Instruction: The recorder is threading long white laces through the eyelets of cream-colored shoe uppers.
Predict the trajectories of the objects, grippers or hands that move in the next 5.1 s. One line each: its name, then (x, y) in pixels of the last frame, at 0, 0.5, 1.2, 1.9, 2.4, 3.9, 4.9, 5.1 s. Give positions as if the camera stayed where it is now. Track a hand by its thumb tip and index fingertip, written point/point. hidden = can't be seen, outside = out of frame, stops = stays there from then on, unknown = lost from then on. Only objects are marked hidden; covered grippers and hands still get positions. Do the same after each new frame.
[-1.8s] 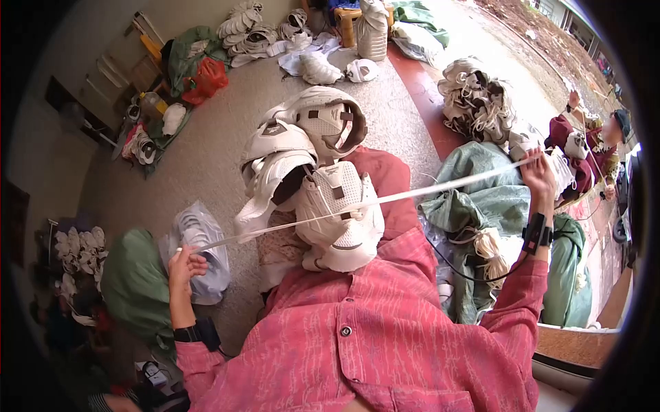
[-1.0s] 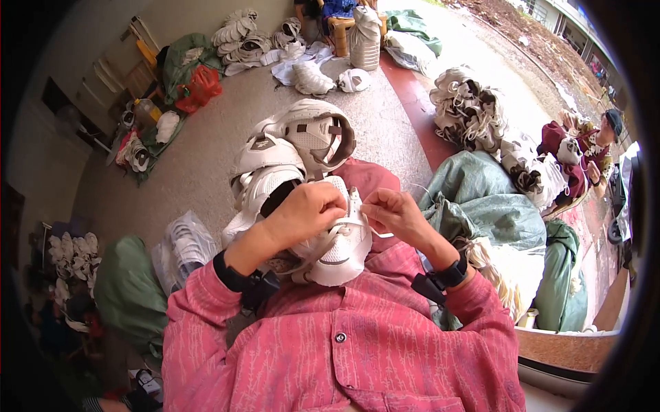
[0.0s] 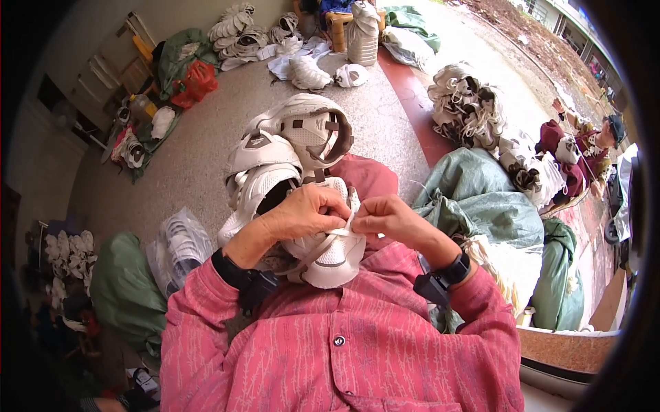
long white shoelace: (343, 232) (350, 233) (347, 219) (342, 228) (345, 230) (329, 222) stops
left hand: (341, 227)/(348, 220) (341, 229)/(345, 218) (339, 214)/(341, 203) (340, 225)/(342, 215) (346, 221)/(344, 215) (321, 210)/(316, 196) (327, 210)/(310, 199) (323, 203)/(309, 196)
right hand: (354, 225)/(359, 231) (357, 223)/(347, 192) (336, 150)/(337, 172) (358, 228)/(343, 191) (355, 225)/(348, 197) (354, 216)/(346, 205) (351, 216)/(351, 208) (354, 225)/(353, 214)

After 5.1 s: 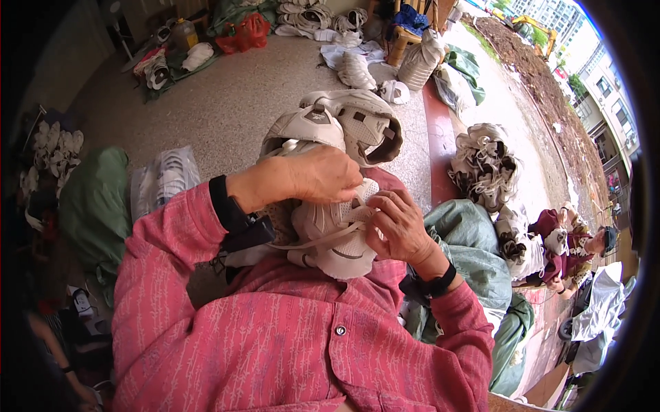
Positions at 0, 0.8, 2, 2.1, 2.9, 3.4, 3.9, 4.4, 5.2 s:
cream shoe upper: (337, 230) (348, 226) (337, 230) (337, 229) (338, 223) (352, 226) (350, 223) (346, 228) (340, 222)
long white shoelace: (351, 221) (356, 210) (356, 219) (355, 219) (358, 211) (358, 213) (382, 214) (354, 213) (281, 201)
left hand: (351, 198)/(339, 186) (341, 225)/(345, 215) (351, 207)/(362, 198) (357, 206)/(361, 198) (373, 165)/(358, 172) (344, 241)/(345, 225) (336, 233)/(331, 229) (311, 184)/(303, 222) (42, 144)/(48, 122)
right hand: (372, 229)/(377, 220) (368, 200)/(366, 187) (385, 223)/(376, 214) (383, 227)/(373, 219) (365, 232)/(372, 217) (374, 196)/(372, 190) (547, 235)/(548, 218) (396, 230)/(399, 216) (353, 271)/(349, 257)

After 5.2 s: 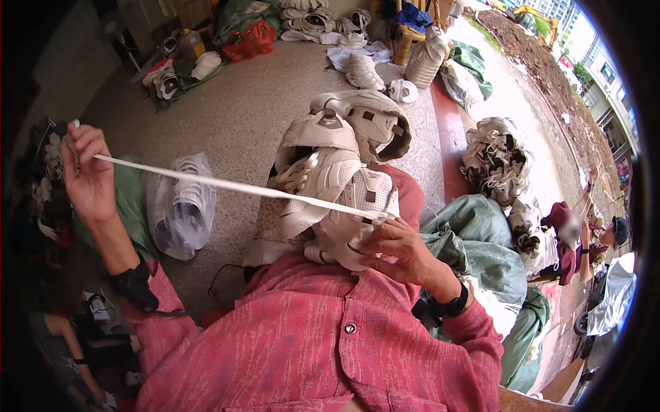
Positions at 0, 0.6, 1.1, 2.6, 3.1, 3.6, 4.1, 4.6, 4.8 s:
cream shoe upper: (356, 218) (362, 219) (356, 223) (360, 223) stops
long white shoelace: (299, 199) (376, 202) (355, 200) (357, 225) (365, 218) (361, 209) (383, 203) (412, 197) (424, 205)
left hand: (64, 147)/(70, 126) (362, 194)/(363, 188) (341, 191)/(331, 191) (351, 218)/(340, 217) (342, 218)/(355, 200) (346, 223)/(346, 204) (372, 228)/(366, 211) (375, 211)/(355, 223) (380, 213)/(370, 213)
right hand: (369, 266)/(365, 251) (364, 271)/(358, 245) (374, 280)/(368, 253) (370, 269)/(367, 251) (382, 205)/(377, 198) (359, 218)/(354, 210) (420, 153)/(402, 168) (536, 160)/(531, 154) (557, 184)/(558, 181)

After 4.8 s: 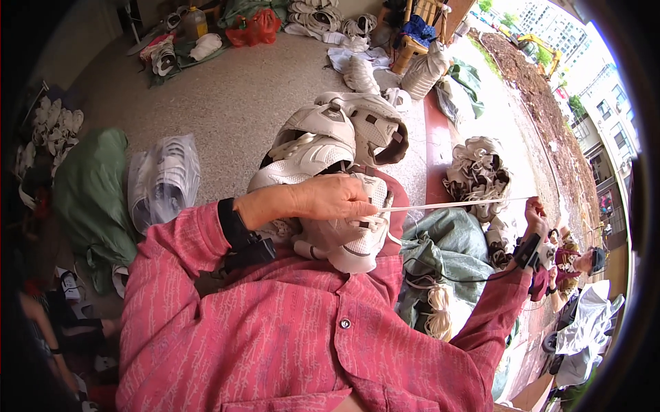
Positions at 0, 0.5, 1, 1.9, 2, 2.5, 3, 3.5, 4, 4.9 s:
cream shoe upper: (348, 226) (346, 205) (346, 205) (347, 219) (341, 220) (339, 221) (342, 220) (337, 221) (334, 221) (338, 228)
long white shoelace: (402, 209) (407, 218) (415, 217) (366, 210) (352, 206) (342, 218) (341, 211) (343, 212) (351, 214) (369, 219)
left hand: (372, 213)/(360, 213) (387, 254)/(390, 244) (396, 243)/(399, 233) (243, 127)/(248, 148) (154, 129)/(160, 131) (99, 197)/(107, 212) (68, 174)/(77, 184) (110, 166)/(124, 158) (142, 163)/(140, 175) (371, 214)/(374, 209)
right hand: (535, 201)/(536, 198) (516, 199)/(513, 190) (512, 211)/(509, 204) (509, 216)/(507, 216) (497, 222)/(496, 216) (414, 210)/(412, 196) (402, 245)/(398, 247) (432, 218)/(431, 224) (432, 240)/(431, 246) (386, 221)/(383, 229)

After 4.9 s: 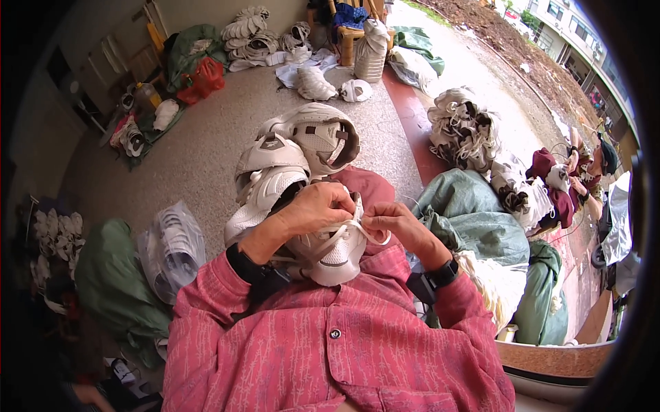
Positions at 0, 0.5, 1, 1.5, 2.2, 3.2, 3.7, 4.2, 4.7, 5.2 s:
cream shoe upper: (330, 240) (328, 242) (331, 243) (322, 232) (334, 235) (332, 236) (328, 236) (319, 233) (315, 239) (330, 234)
long white shoelace: (349, 224) (349, 225) (348, 226) (291, 173) (326, 218) (331, 225) (330, 223) (329, 193) (325, 203) (357, 203)
left hand: (348, 218)/(350, 212) (346, 221)/(349, 215) (347, 216)/(346, 213) (114, 66)/(115, 64) (318, 238)/(313, 233) (331, 212)/(319, 200) (330, 212)/(317, 206) (323, 168)/(313, 183) (320, 239)/(312, 234) (329, 222)/(326, 215)
right hand: (366, 220)/(366, 227) (360, 223)/(359, 221) (357, 222)/(352, 194) (352, 187)/(349, 200) (353, 212)/(353, 208) (357, 224)/(354, 215) (348, 223)/(346, 214) (335, 223)/(339, 205) (329, 197)/(324, 186) (395, 175)/(386, 162)

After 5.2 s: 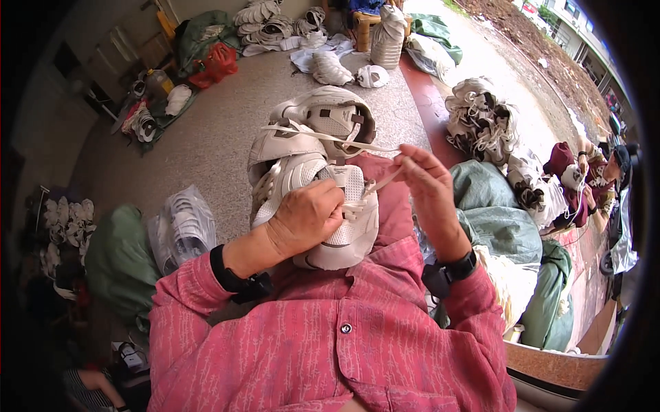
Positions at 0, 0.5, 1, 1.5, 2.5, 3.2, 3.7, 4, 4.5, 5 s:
long white shoelace: (369, 190) (350, 201) (295, 209) (365, 192) (340, 210) (353, 215) (332, 214) (336, 215) (334, 215) (326, 216)
left hand: (340, 209)/(337, 201) (184, 143)/(194, 158) (90, 217)/(93, 210) (323, 210)/(334, 206) (312, 193)/(311, 197) (328, 216)/(326, 217) (322, 210)/(319, 214) (323, 207)/(317, 211) (325, 211)/(321, 212) (317, 225)/(326, 202)
right hand: (410, 162)/(400, 148) (500, 172)/(492, 156) (379, 225)/(370, 198) (365, 274)/(345, 265) (348, 284)/(341, 280) (351, 287)/(343, 282) (358, 226)/(349, 218) (356, 199)/(352, 192) (340, 204)/(333, 198) (341, 211)/(337, 203)

